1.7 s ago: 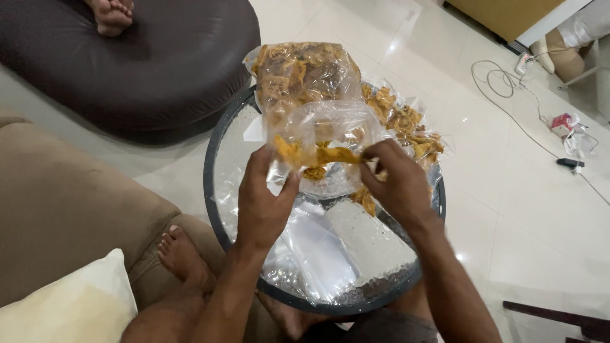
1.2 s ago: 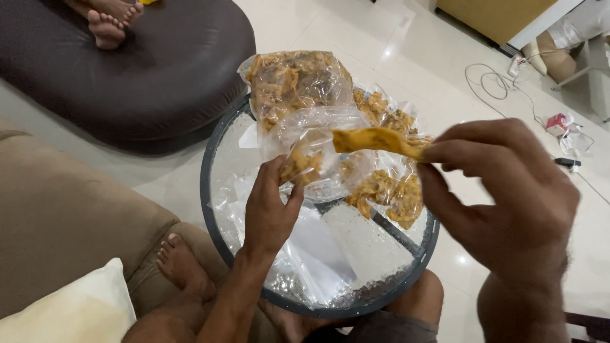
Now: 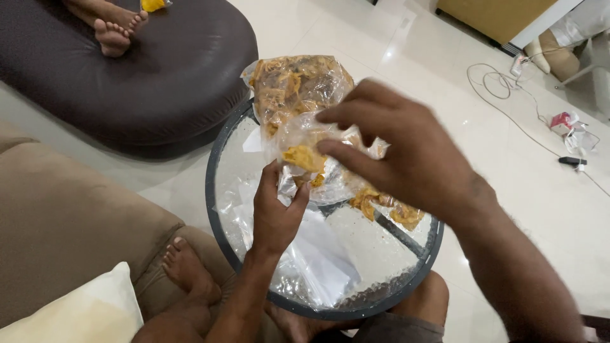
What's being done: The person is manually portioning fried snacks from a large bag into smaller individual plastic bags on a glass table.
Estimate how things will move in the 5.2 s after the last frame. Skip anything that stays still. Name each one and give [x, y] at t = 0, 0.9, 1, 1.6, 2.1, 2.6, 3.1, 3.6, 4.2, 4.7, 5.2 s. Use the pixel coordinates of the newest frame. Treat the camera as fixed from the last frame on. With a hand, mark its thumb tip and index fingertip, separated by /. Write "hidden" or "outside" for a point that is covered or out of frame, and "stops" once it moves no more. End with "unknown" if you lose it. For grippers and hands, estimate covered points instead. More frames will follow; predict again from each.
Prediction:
small clear plastic bag of chips: [303, 166] [315, 204] [312, 206] [297, 218] [293, 221] [292, 215] [300, 212] [306, 212] [311, 218] [304, 226] [326, 213]
long fried chip strip: [303, 157] [314, 207] [312, 209] [296, 218] [293, 221] [292, 215] [300, 211] [307, 211] [311, 215] [304, 224] [341, 202]
left hand: [306, 184]/[291, 161] [328, 203]/[329, 190] [317, 204]/[314, 200] [292, 228]/[276, 218] [286, 232]/[277, 220] [282, 218]/[275, 204] [289, 221]/[288, 208] [307, 221]/[303, 211] [303, 211]/[303, 205] [283, 209]/[297, 204] [325, 228]/[302, 179]
right hand: [322, 151]/[316, 122] [307, 212]/[314, 180] [303, 215]/[309, 180] [294, 228]/[299, 187] [288, 244]/[295, 195] [296, 234]/[314, 199] [299, 227]/[311, 197] [302, 229]/[303, 197] [297, 241]/[305, 215] [301, 249]/[303, 222] [328, 233]/[317, 226]

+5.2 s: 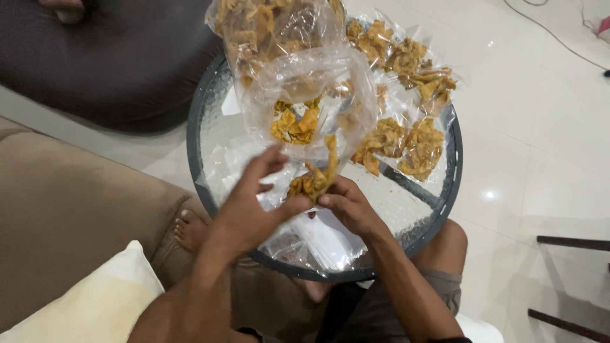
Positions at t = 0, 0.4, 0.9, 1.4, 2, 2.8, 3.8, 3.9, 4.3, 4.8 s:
small clear plastic bag of chips: [314, 179] [307, 178] [305, 176] [307, 175] [300, 175] [256, 170] [272, 160] [273, 159] [297, 168] [301, 172]
long fried chip strip: [330, 164] [316, 172] [314, 170] [317, 166] [311, 168] hidden hidden hidden hidden hidden
small fried chip piece: hidden hidden hidden hidden hidden [304, 121] [333, 118] [354, 105] [303, 145] [292, 170]
left hand: [309, 200]/[280, 143] [326, 210]/[313, 186] [325, 208]/[313, 160] [312, 194]/[307, 148] [309, 191]/[299, 151] [285, 191]/[267, 163] [285, 196]/[275, 169] [287, 197]/[279, 175] [304, 204]/[297, 171] [304, 204]/[296, 179]
right hand: [320, 200]/[307, 193] [304, 209]/[303, 199] [300, 209]/[304, 196] [305, 205]/[309, 189] [300, 209]/[300, 177] [299, 122]/[296, 116] [347, 120]/[345, 112] [372, 106]/[378, 95] [319, 150]/[317, 144] [310, 170]/[303, 163]

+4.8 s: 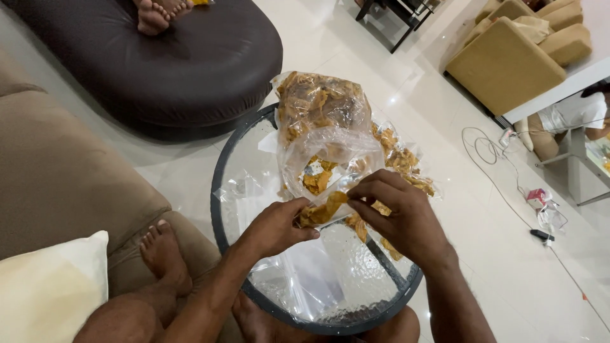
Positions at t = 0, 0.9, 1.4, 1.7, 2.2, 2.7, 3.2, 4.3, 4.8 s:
small clear plastic bag of chips: [321, 210] [322, 206] [324, 217] [332, 217] [330, 221] [327, 222] [326, 227] [312, 218] [303, 213]
left hand: [317, 236]/[313, 215] [332, 240]/[331, 217] [332, 247]/[327, 214] [329, 229]/[331, 208] [325, 216]/[335, 206] [323, 210]/[325, 208] [339, 253]/[335, 201] [325, 219]/[315, 178] [310, 191]/[304, 178]
right hand: [349, 203]/[347, 196] [385, 195]/[380, 172] [330, 225]/[336, 199] [327, 228]/[336, 197] [335, 229]/[339, 206] [350, 219]/[345, 214] [350, 221]/[344, 214] [309, 250]/[316, 214] [321, 239]/[314, 222]

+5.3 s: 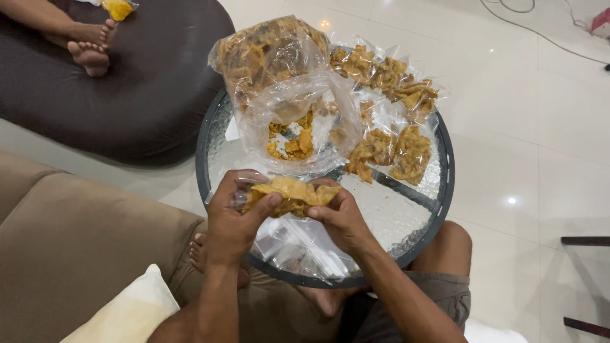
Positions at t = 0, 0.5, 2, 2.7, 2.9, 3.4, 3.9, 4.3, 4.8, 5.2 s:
small clear plastic bag of chips: [288, 197] [300, 192] [305, 196] [300, 194] [289, 195] [283, 197] [326, 180] [402, 162] stops
left hand: [279, 196]/[261, 175] [285, 198]/[274, 178] [274, 196]/[270, 181] [234, 204]/[251, 153] [295, 192]/[288, 164] [292, 191]/[281, 161] [315, 191]/[310, 193] [385, 183]/[373, 166] [383, 180]/[377, 169] [382, 182]/[374, 176]
right hand: [305, 212]/[307, 184] [317, 200]/[321, 178] [326, 205]/[320, 185] [325, 202]/[303, 184] [317, 201]/[292, 183] [307, 213]/[298, 201] [331, 215]/[328, 193] [389, 194]/[394, 177] [388, 183]/[414, 165] [387, 187]/[417, 171]

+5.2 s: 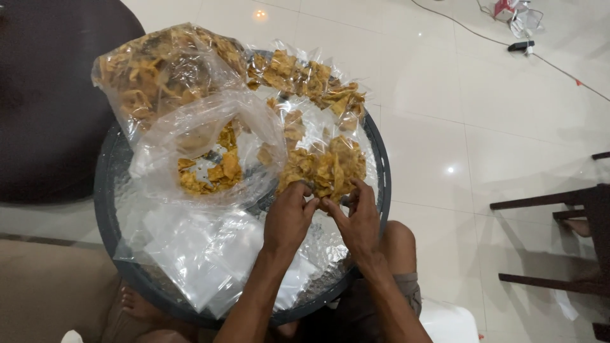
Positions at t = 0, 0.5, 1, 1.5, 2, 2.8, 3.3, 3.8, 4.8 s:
small clear plastic bag of chips: [331, 173] [327, 198] stops
empty clear plastic bag: hidden [249, 275] [249, 275] [267, 315] [311, 273] outside outside outside [266, 316]
left hand: [318, 198]/[310, 192] [258, 218]/[247, 203] [207, 268]/[193, 242] outside/[230, 333] [291, 284]/[272, 233] [226, 308]/[189, 226] [206, 297]/[184, 216] [188, 296]/[170, 212] [247, 303]/[244, 215]
right hand: [324, 202]/[352, 181] [302, 224]/[313, 203] [279, 254]/[288, 235] [277, 274]/[271, 273] [319, 232]/[307, 225] outside/[235, 254] outside/[236, 262] outside/[236, 291] [291, 274]/[285, 269]

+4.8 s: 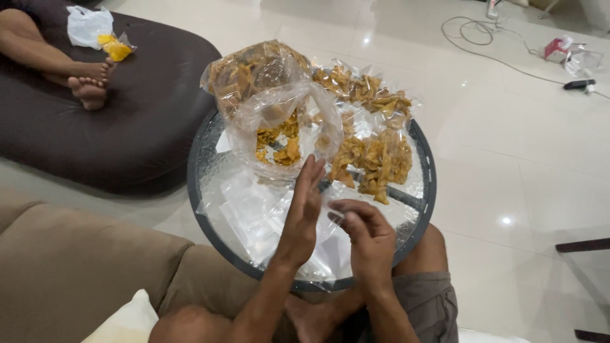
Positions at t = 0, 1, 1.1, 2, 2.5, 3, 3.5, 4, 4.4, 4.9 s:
empty clear plastic bag: [331, 215] [356, 223] [356, 223] [352, 234] [350, 229] [311, 214] [271, 206] [265, 203] [266, 199] [276, 201]
broad fried chip piece: hidden hidden hidden [290, 153] [290, 153] [290, 153] [290, 153] [289, 144] [296, 133] [325, 178]
left hand: [318, 202]/[313, 157] [335, 250]/[326, 185] [335, 250]/[326, 185] [337, 266]/[335, 200] [338, 261]/[334, 193] [321, 245]/[304, 173] [279, 229]/[254, 179] [274, 228]/[245, 176] [277, 225]/[248, 172] [290, 226]/[262, 173]
right hand: [346, 214]/[341, 208] [379, 232]/[392, 206] [380, 232]/[394, 207] [367, 243]/[363, 241] [364, 241]/[358, 235] [364, 236]/[366, 212] [302, 157]/[302, 152] [296, 148]/[298, 142] [312, 139]/[314, 128] [347, 170]/[347, 157]

